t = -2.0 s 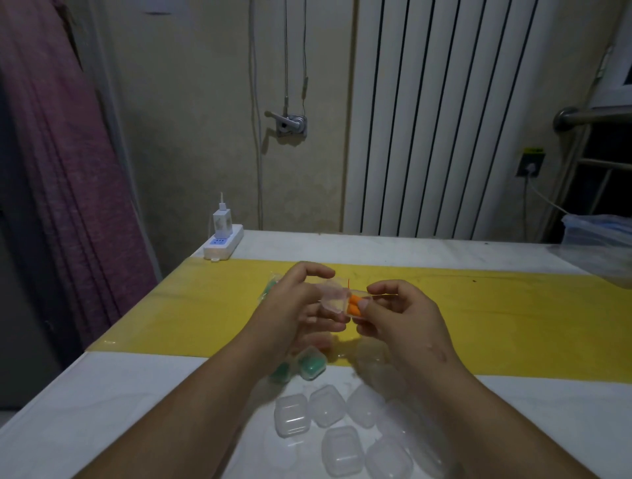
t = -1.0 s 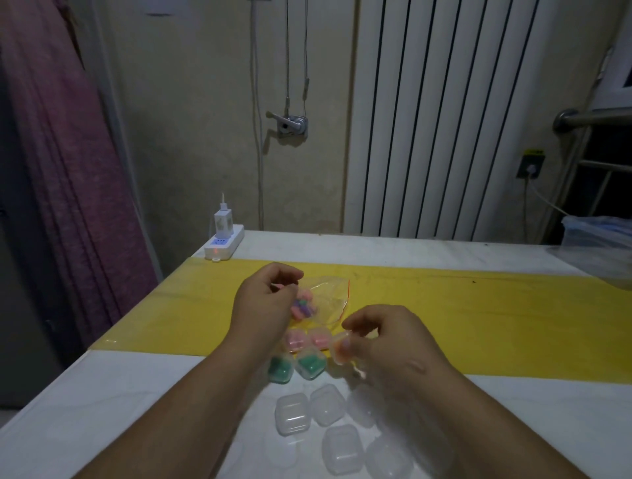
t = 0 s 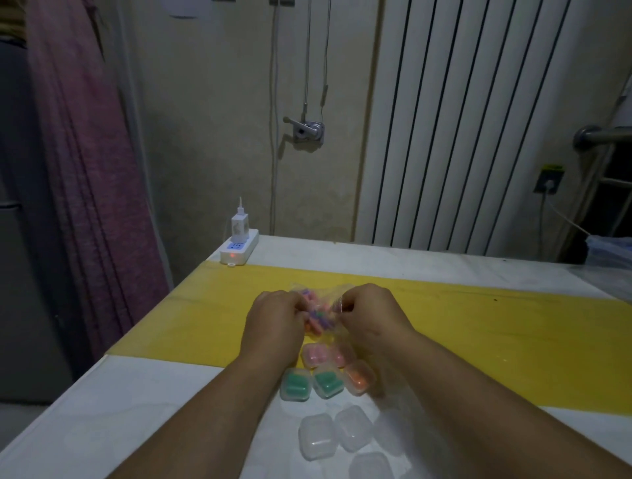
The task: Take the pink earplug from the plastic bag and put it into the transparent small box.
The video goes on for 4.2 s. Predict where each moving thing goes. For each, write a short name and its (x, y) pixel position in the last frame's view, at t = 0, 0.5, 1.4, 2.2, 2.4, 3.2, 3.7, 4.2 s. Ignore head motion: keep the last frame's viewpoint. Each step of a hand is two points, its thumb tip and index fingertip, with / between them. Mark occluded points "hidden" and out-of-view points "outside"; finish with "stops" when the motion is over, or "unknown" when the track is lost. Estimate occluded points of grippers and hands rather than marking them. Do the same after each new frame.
left hand: (305, 308)/(311, 306) (307, 309)/(311, 307) (306, 312)/(308, 310) (308, 323)/(309, 306) (313, 324)/(311, 308) (311, 325)/(310, 312) (315, 323)/(309, 311) (309, 322)/(306, 308)
right hand: (345, 314)/(337, 320) (326, 306)/(317, 315) (330, 309)/(329, 308) (333, 327)/(324, 327) (318, 328)/(313, 325) (324, 331)/(317, 328) (323, 333)/(323, 327) (341, 318)/(337, 317)

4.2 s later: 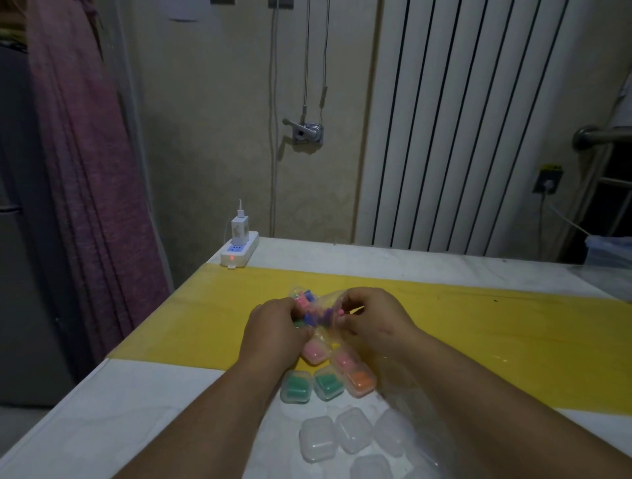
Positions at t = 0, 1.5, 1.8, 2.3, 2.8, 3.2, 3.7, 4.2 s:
plastic bag of colorful earplugs: (315, 310) (333, 312) stops
pink earplugs: (341, 313) (387, 330) (384, 332) (408, 326) (403, 333) (400, 337) (398, 342) (387, 349)
small transparent box: hidden (402, 383) (402, 383) (401, 381) (375, 337) stops
left hand: (310, 324)/(306, 310) (383, 339)/(384, 320) (384, 340)/(385, 326) (402, 384)/(402, 354) (371, 350)/(378, 330) (374, 354)/(377, 324) (370, 358)/(375, 309) (371, 357)/(384, 314)
right hand: (341, 320)/(337, 318) (388, 336)/(386, 331) (388, 330)/(387, 325) (409, 320)/(413, 320) (408, 325)/(407, 327) (403, 332)/(404, 333) (401, 334)/(397, 332) (385, 342)/(381, 337)

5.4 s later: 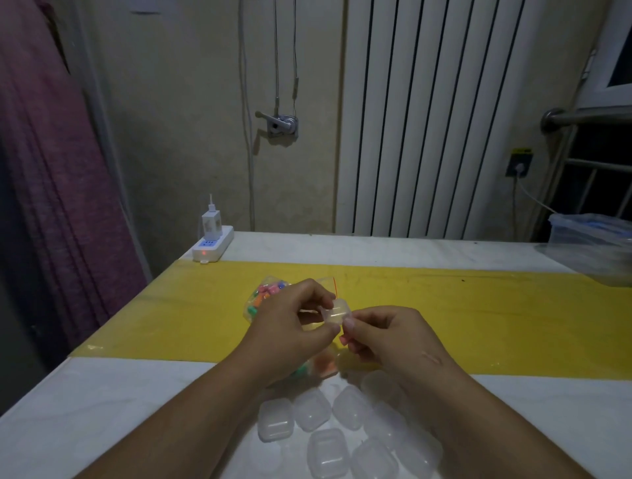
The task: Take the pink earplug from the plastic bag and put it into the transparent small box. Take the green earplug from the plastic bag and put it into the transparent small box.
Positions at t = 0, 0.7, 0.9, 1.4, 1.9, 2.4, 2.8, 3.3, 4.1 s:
pink earplugs: (345, 338) (350, 333) (359, 317) (336, 314) (336, 317) (348, 312) (341, 312) (361, 314) (337, 354)
small transparent box: (335, 313) (330, 320) (325, 316) (324, 314) (324, 315) (337, 308) (340, 311) (359, 314) (337, 354)
left hand: (337, 324)/(333, 310) (308, 317)/(335, 296) (331, 328)/(339, 298) (339, 328)/(340, 294) (337, 331)/(338, 299) (312, 276)/(324, 289) (334, 311)/(335, 294) (291, 273)/(300, 276) (248, 303)/(267, 275)
right hand: (343, 320)/(336, 327) (351, 321)/(345, 323) (356, 309)/(358, 303) (339, 310)/(344, 306) (341, 306)/(339, 305) (354, 302)/(356, 296) (355, 297)/(344, 300) (356, 306)/(363, 301) (332, 296)/(323, 296)

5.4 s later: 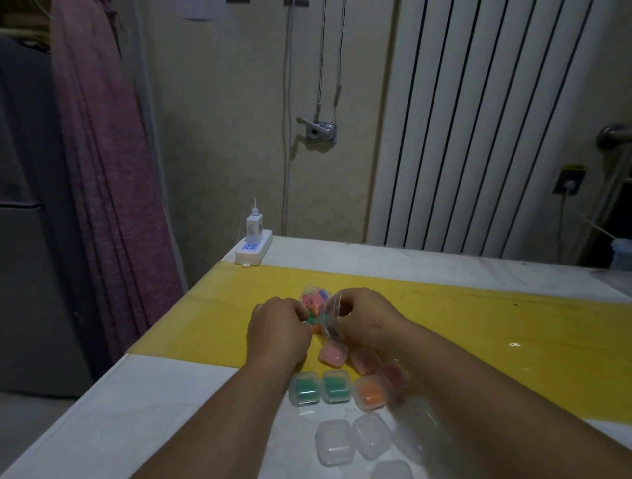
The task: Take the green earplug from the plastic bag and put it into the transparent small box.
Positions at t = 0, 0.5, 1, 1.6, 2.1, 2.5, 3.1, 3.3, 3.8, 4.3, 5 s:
plastic bag of colorful earplugs: (319, 309) (315, 308) (311, 307) (322, 310) (394, 329) stops
green earplugs: hidden hidden hidden (352, 307) (396, 323) (386, 324) (396, 341) (397, 342) (408, 334) (410, 336) (399, 349)
small transparent box: (371, 435) (371, 435) (371, 435) (371, 435) (371, 435) (371, 435) (371, 435) (371, 435) (371, 434) (361, 365) (377, 327)
left hand: (306, 317)/(305, 309) (303, 313)/(305, 314) (300, 316)/(302, 319) (299, 311)/(297, 313) (373, 313)/(384, 297) (379, 329)/(378, 318) (390, 346)/(388, 337) (388, 345)/(389, 338) (387, 446)/(380, 398) (368, 377)/(393, 361) (381, 354)/(381, 315)
right hand: (334, 324)/(327, 320) (327, 318)/(321, 328) (306, 320)/(322, 323) (355, 320)/(345, 314) (387, 328)/(397, 317) (403, 338)/(402, 332) (397, 342)/(395, 330) (393, 347)/(395, 336) (406, 334)/(409, 328) (408, 333)/(411, 327) (401, 339)/(393, 342)

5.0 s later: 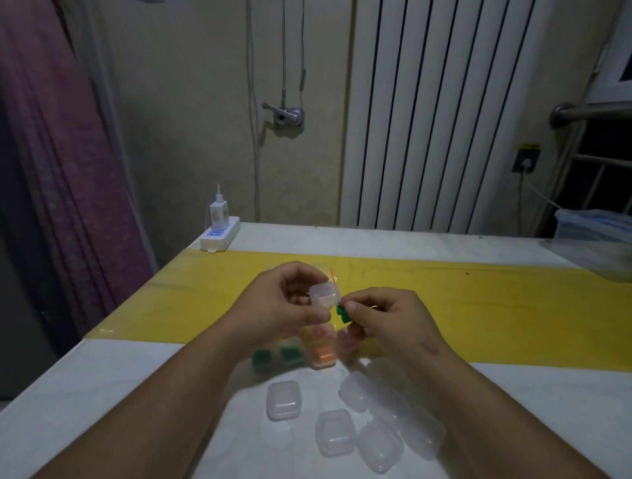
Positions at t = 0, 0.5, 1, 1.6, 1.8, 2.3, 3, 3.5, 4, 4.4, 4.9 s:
green earplugs: (344, 313) (345, 317) (346, 320) (348, 316) (345, 322) (347, 323) (346, 319) (351, 323) (350, 318) (352, 327) (355, 314)
small transparent box: (325, 295) (326, 305) (325, 300) (332, 299) (331, 299) (335, 305) (333, 298) (337, 305) (336, 300) (336, 307) (328, 302)
left hand: (327, 318)/(327, 283) (330, 321)/(345, 283) (336, 318)/(318, 295) (337, 309)/(324, 297) (338, 312)/(323, 294) (341, 306)/(346, 277) (334, 310)/(332, 293) (345, 301)/(344, 283) (338, 306)/(349, 285) (340, 315)/(347, 300) (333, 313)/(340, 289)
right hand: (347, 304)/(338, 307) (331, 308)/(330, 322) (339, 302)/(333, 316) (343, 294)/(337, 314) (338, 304)/(331, 313) (343, 312)/(345, 329) (341, 307)/(334, 315) (348, 313)/(350, 330) (342, 300)/(335, 311) (351, 316)/(345, 327) (351, 304)/(349, 305)

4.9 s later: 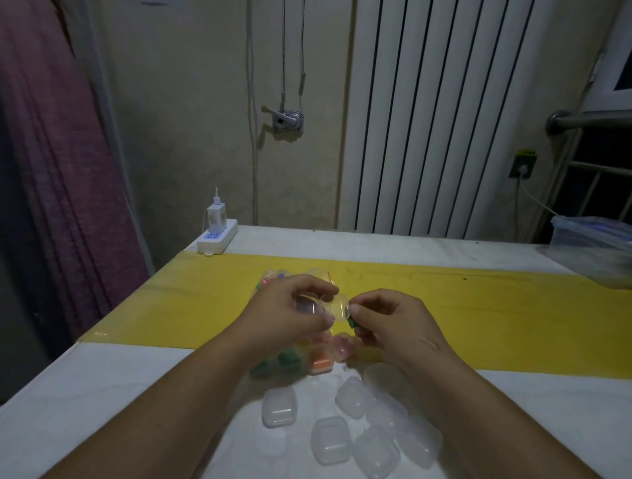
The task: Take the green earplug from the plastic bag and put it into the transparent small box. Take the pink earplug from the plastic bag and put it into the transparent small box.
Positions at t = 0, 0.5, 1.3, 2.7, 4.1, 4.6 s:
plastic bag of colorful earplugs: (282, 278) (282, 278) (282, 278) (282, 278) (278, 288) (274, 289)
green earplugs: (352, 319) (342, 302) (338, 304) (339, 302) (341, 333) (341, 333)
small transparent box: (325, 307) (324, 309) (324, 309) (339, 301) (341, 333) (341, 333)
left hand: (330, 318)/(338, 293) (335, 317)/(337, 289) (337, 320)/(339, 289) (332, 304)/(336, 270) (282, 294)/(289, 277) (285, 301)/(289, 290)
right hand: (349, 309)/(346, 310) (348, 301)/(346, 295) (341, 302)/(341, 297) (346, 290)/(341, 296) (316, 290)/(306, 291) (317, 301)/(305, 302)

